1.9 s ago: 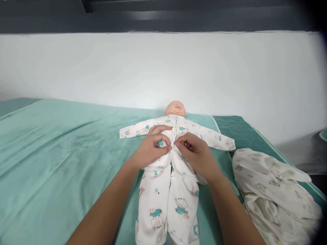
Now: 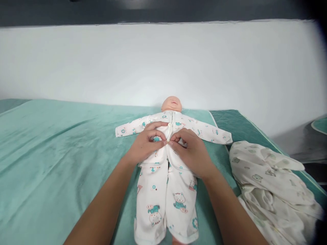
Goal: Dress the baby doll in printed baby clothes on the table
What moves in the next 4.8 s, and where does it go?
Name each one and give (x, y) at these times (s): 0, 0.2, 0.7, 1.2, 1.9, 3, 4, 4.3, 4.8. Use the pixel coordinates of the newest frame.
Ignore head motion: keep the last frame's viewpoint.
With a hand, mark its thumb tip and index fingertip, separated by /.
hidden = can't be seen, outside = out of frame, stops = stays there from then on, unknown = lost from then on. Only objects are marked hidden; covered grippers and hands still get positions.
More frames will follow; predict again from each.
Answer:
white printed baby shirt: (169, 137) (170, 136) (170, 137) (171, 137) (178, 129) (187, 125) (198, 146) (198, 147) (193, 127)
left hand: (166, 141)/(166, 144) (167, 141)/(167, 143) (168, 140)/(167, 143) (169, 143)/(168, 143) (149, 123)/(145, 124) (147, 127)/(150, 119) (140, 128)/(147, 119) (140, 127)/(145, 118) (145, 127)/(143, 118)
right hand: (173, 141)/(173, 143) (172, 141)/(172, 143) (173, 142)/(177, 146) (173, 141)/(178, 147) (168, 144)/(172, 146) (181, 134)/(181, 122) (196, 124)/(194, 120) (196, 124)/(196, 118) (147, 123)/(146, 121)

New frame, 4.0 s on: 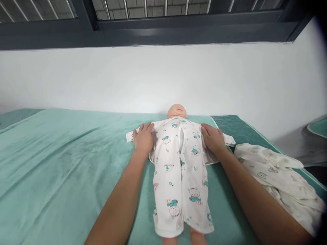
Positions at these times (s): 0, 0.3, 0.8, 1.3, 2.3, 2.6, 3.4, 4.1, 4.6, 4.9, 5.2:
baby doll with white cloth body: (179, 144) (179, 144) (179, 144) (178, 146) (181, 147) (179, 146) (179, 143) (179, 143) (174, 132) stops
white printed baby shirt: (205, 148) (205, 149) (199, 131) (154, 151) (154, 149) (153, 149) (204, 149) (207, 155) (205, 151) stops
left hand: (151, 133)/(156, 124) (151, 132)/(154, 124) (154, 132)/(153, 124) (152, 132)/(151, 123) (147, 132)/(143, 120) (148, 132)/(148, 125) (151, 131)/(156, 123) (201, 130)/(200, 129) (201, 131)/(200, 128) (202, 137)/(201, 133) (200, 136)/(200, 133)
right hand: (202, 128)/(199, 125) (202, 128)/(201, 123) (157, 128)/(155, 126) (159, 129)/(156, 128) (161, 127)/(157, 126) (161, 122)/(157, 118) (206, 130)/(203, 124) (207, 128)/(204, 127) (211, 128)/(208, 128) (208, 129)/(205, 130) (210, 128)/(206, 131)

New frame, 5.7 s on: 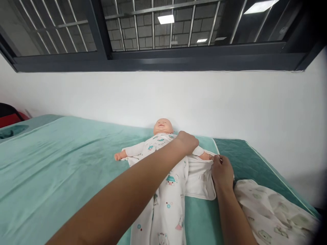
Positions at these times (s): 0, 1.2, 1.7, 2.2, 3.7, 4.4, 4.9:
white printed baby shirt: (199, 177) (203, 182) stops
white printed baby pants: (166, 201) (161, 194) (160, 209) (161, 209) (161, 223) (162, 224) (164, 215)
left hand: (189, 150)/(192, 148) (156, 155)/(157, 145) (149, 163)/(156, 158) (160, 162)/(160, 153) (153, 162)/(148, 174) (142, 176)/(136, 191) (147, 165)/(142, 178)
right hand: (216, 156)/(214, 157) (166, 161)/(176, 142) (163, 165)/(165, 151) (168, 164)/(169, 155) (169, 184)/(177, 182) (182, 198)/(184, 185) (180, 185)/(188, 193)

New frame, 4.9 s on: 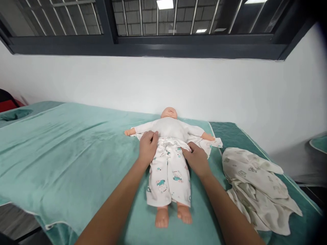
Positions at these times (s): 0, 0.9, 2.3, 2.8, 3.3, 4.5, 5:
white printed baby pants: (169, 171) (167, 177) (165, 200) (167, 202) (166, 186) outside hidden
left hand: (156, 132)/(153, 142) (151, 149)/(144, 160) (153, 202)/(150, 185) (154, 243)/(160, 187) (158, 205)/(159, 180) unknown
right hand: (182, 148)/(188, 154) (178, 155)/(184, 159) (180, 208)/(180, 182) outside/(178, 192) (174, 204)/(184, 197) outside unknown

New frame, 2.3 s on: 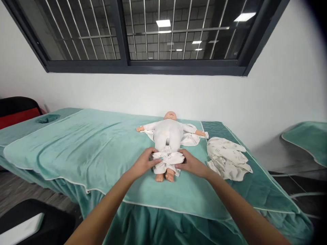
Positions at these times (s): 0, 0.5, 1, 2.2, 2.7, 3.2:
white printed baby pants: (168, 162) (169, 163) (168, 155) (157, 172) (160, 124) (169, 142)
left hand: (161, 160)/(159, 155) (162, 184)/(165, 155) (164, 166)/(164, 153) (140, 183)/(144, 172) (143, 84)/(142, 90) (154, 109)/(148, 108)
right hand: (177, 166)/(177, 155) (172, 183)/(176, 159) (173, 162)/(179, 161) (179, 180)/(177, 173) (187, 94)/(192, 103) (196, 88)/(195, 96)

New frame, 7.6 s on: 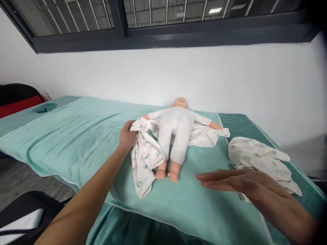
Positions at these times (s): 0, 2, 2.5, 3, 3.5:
baby doll with white cloth body: (176, 125) (110, 118) stops
white printed baby shirt: (200, 136) (200, 136) (181, 136) (198, 151) (294, 239)
white printed baby pants: (145, 154) (148, 150) (146, 155) (162, 154) (190, 151)
left hand: (137, 129)/(137, 122) (107, 115)/(112, 121) (134, 131)/(134, 131) (168, 141)/(172, 131) (186, 125)/(187, 115)

